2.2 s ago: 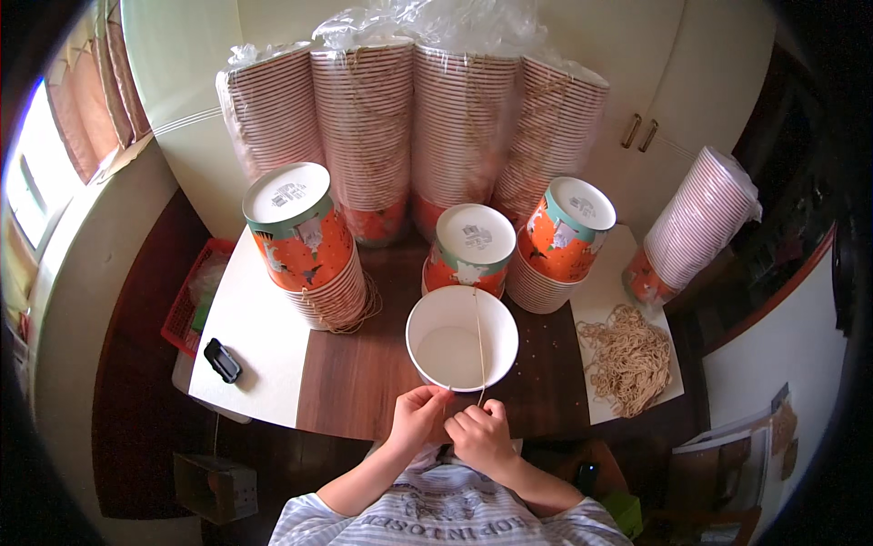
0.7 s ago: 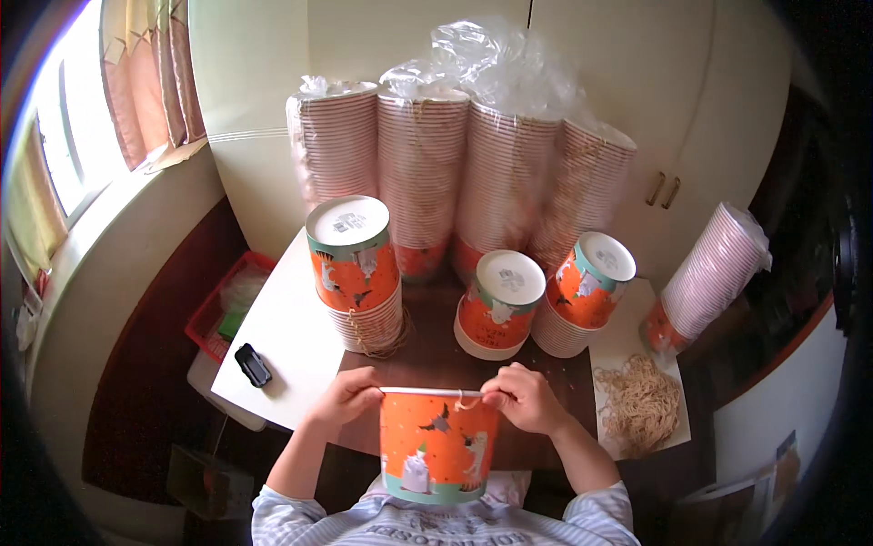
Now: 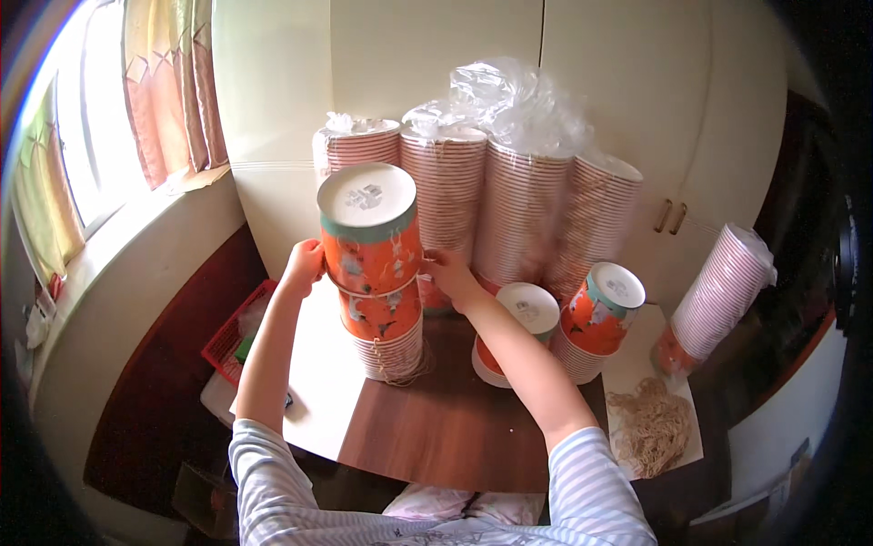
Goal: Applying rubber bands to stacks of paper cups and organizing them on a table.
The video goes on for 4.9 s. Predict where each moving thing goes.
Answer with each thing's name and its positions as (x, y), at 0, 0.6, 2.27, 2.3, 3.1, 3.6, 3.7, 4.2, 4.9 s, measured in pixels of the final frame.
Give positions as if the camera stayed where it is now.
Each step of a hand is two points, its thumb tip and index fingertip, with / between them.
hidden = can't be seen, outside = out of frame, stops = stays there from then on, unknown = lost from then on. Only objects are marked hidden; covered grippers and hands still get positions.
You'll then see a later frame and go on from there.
orange paper bucket with twine handle: (370, 232) (380, 268) (381, 292) stops
left hand: (327, 241)/(330, 253) (339, 282)/(346, 284) (342, 303)/(345, 307) (343, 303)/(346, 308) (323, 287)/(319, 279) (391, 292)/(387, 276) (391, 292)/(388, 278) (377, 294)/(371, 281) (373, 295)/(374, 285)
right hand: (418, 259)/(414, 257) (417, 302)/(416, 292) (416, 324)/(422, 299) (416, 324)/(422, 299) (419, 334)/(420, 323) (440, 329)/(440, 323) (442, 328)/(443, 323) (412, 344)/(413, 341) (411, 349)/(410, 348)

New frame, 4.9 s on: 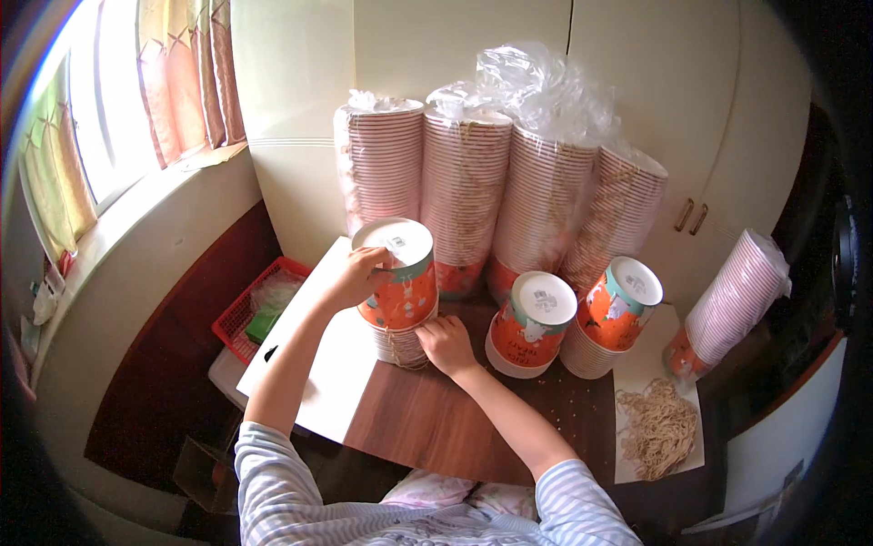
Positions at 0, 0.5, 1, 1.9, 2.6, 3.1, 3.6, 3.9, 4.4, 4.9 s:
left hand: (388, 278)/(389, 267) (389, 280)/(390, 267) (395, 280)/(393, 268) (378, 338)/(356, 297) (386, 342)/(368, 282) (403, 345)/(360, 295) (376, 338)/(367, 330) (389, 348)/(391, 344) (392, 343)/(391, 341) (391, 341)/(390, 340)
right hand: (423, 334)/(422, 333) (443, 311)/(439, 291) (445, 316)/(435, 299) (431, 319)/(441, 292) (420, 345)/(430, 289) (422, 348)/(430, 297) (409, 341)/(417, 333) (412, 336)/(416, 334) (416, 332)/(421, 336) (418, 331)/(425, 335)

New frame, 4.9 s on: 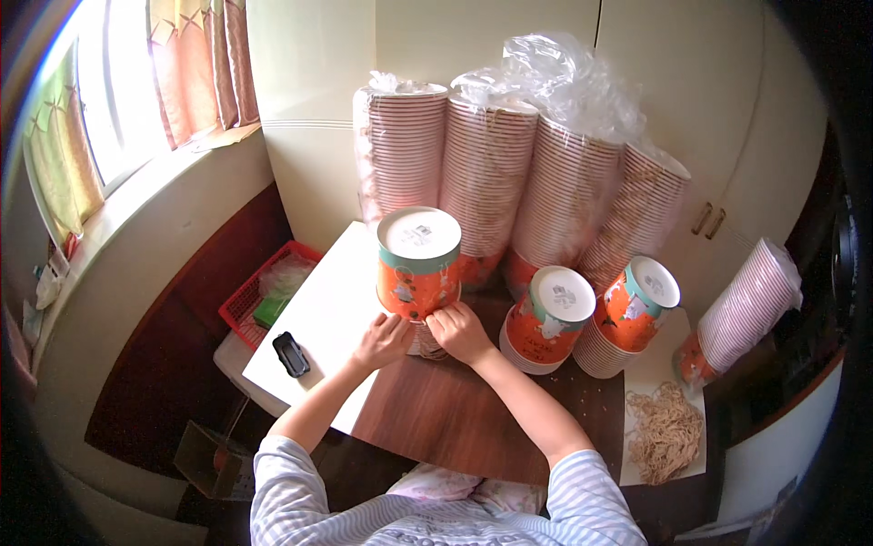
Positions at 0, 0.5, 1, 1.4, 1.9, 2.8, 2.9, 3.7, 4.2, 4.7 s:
left hand: (405, 331)/(404, 330) (406, 331)/(406, 329) (402, 329)/(402, 328) (403, 331)/(403, 328) (403, 336)/(403, 333) (402, 332)/(402, 332) (402, 333)/(401, 332) (403, 322)/(408, 308) (423, 270)/(416, 251) (434, 313)/(435, 287)
right hand: (434, 322)/(440, 326) (446, 332)/(447, 332) (443, 329)/(448, 334) (441, 331)/(442, 327) (441, 330)/(444, 329) (442, 329)/(446, 330) (444, 331)/(448, 333) (454, 319)/(457, 319) (548, 316)/(555, 308) (565, 314)/(569, 314)

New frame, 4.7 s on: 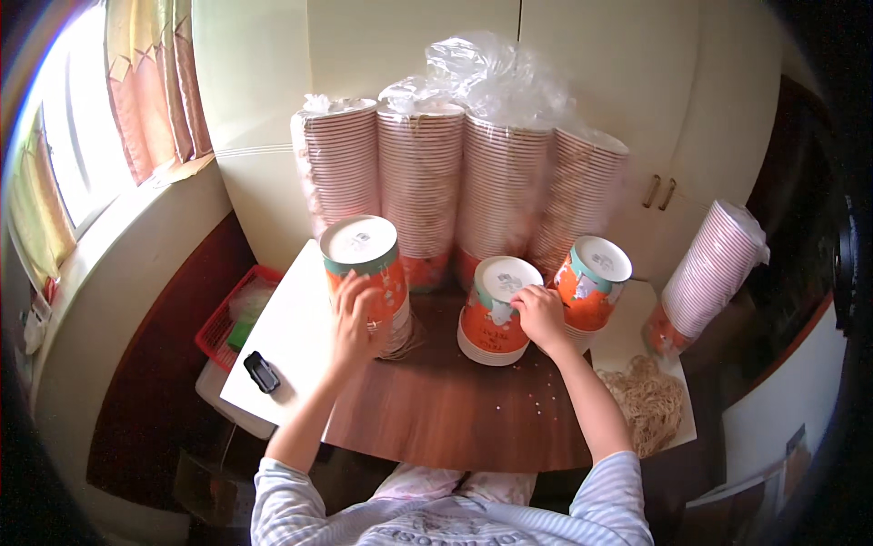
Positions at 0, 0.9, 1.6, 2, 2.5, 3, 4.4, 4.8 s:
orange paper bucket: (499, 306) (493, 298) (510, 262) (608, 290) (565, 378) (538, 385) (518, 390) (464, 386)
left hand: (379, 316)/(374, 292) (468, 375)/(475, 353) (472, 360)/(473, 350) (477, 368)/(471, 354) (469, 362)/(463, 349) (483, 421)/(493, 412) (484, 425)/(482, 417) (478, 427)/(478, 423)
right hand: (512, 303)/(516, 301) (506, 293)/(512, 294) (546, 238)/(550, 239) (671, 302)/(669, 288) (617, 388)/(615, 370) (597, 395)/(598, 385) (493, 421)/(498, 419) (572, 400)/(578, 401)

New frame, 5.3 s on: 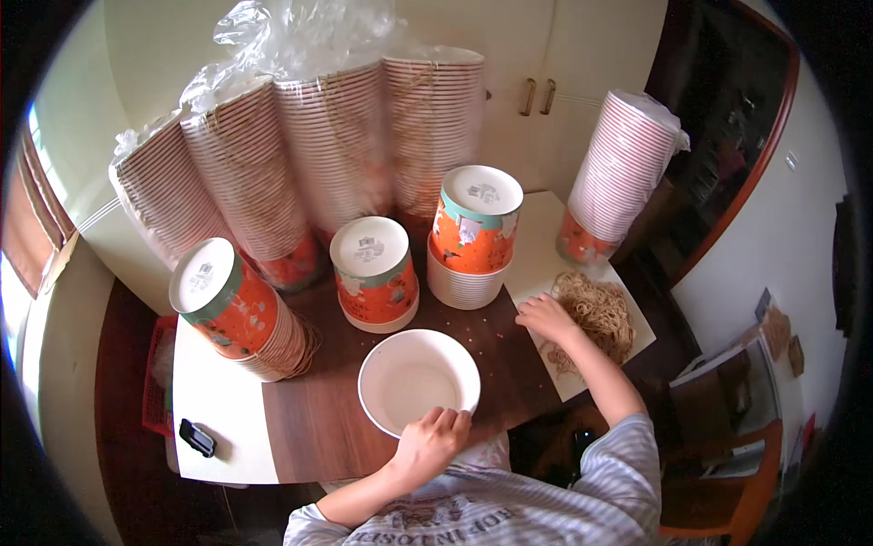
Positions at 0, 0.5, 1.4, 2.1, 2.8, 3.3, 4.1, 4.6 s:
orange paper bucket: (419, 385) (426, 386) (443, 386) stops
piece of twine: (527, 315) (523, 300) (461, 339) (461, 340) (459, 341) (443, 340) (406, 383) (400, 387)
left hand: (462, 431)/(460, 421) (381, 364)/(375, 339) (398, 397)/(391, 376) (400, 397)/(393, 378) (398, 396)/(392, 377) (389, 405)/(391, 395) (381, 396)/(388, 384) (393, 395)/(396, 392)
right hand: (529, 320)/(526, 321) (512, 299)/(512, 297) (397, 376)/(402, 370) (399, 375)/(404, 371) (395, 378)/(400, 374) (395, 392)/(396, 388) (418, 393)/(407, 382) (409, 389)/(401, 382)

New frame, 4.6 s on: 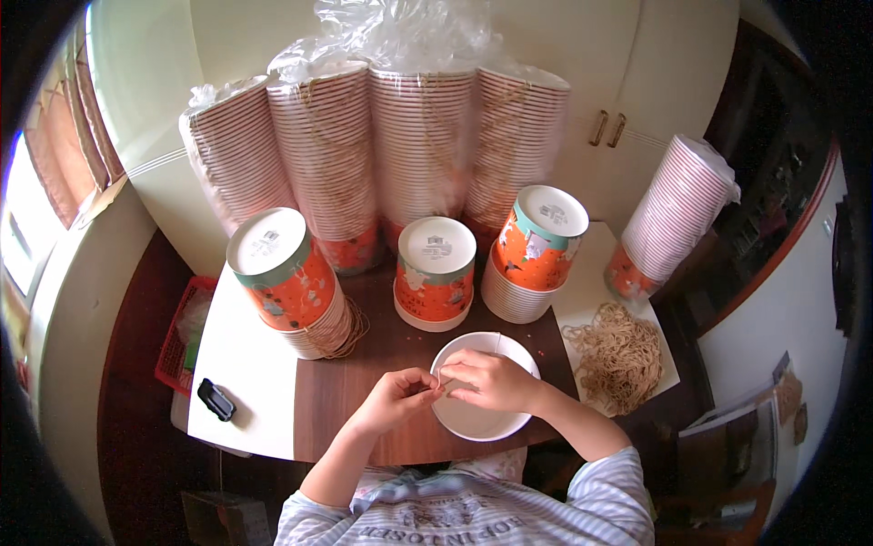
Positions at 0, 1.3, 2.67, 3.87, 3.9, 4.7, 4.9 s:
piece of twine: (445, 384) (428, 385) stops
left hand: (436, 391)/(439, 388) (412, 396)/(407, 378) (413, 397)/(409, 380) (412, 388)/(414, 387) (412, 387)/(415, 385) (420, 395)/(422, 390) (424, 394)/(424, 389)
right hand: (454, 388)/(447, 379) (433, 395)/(436, 390) stops

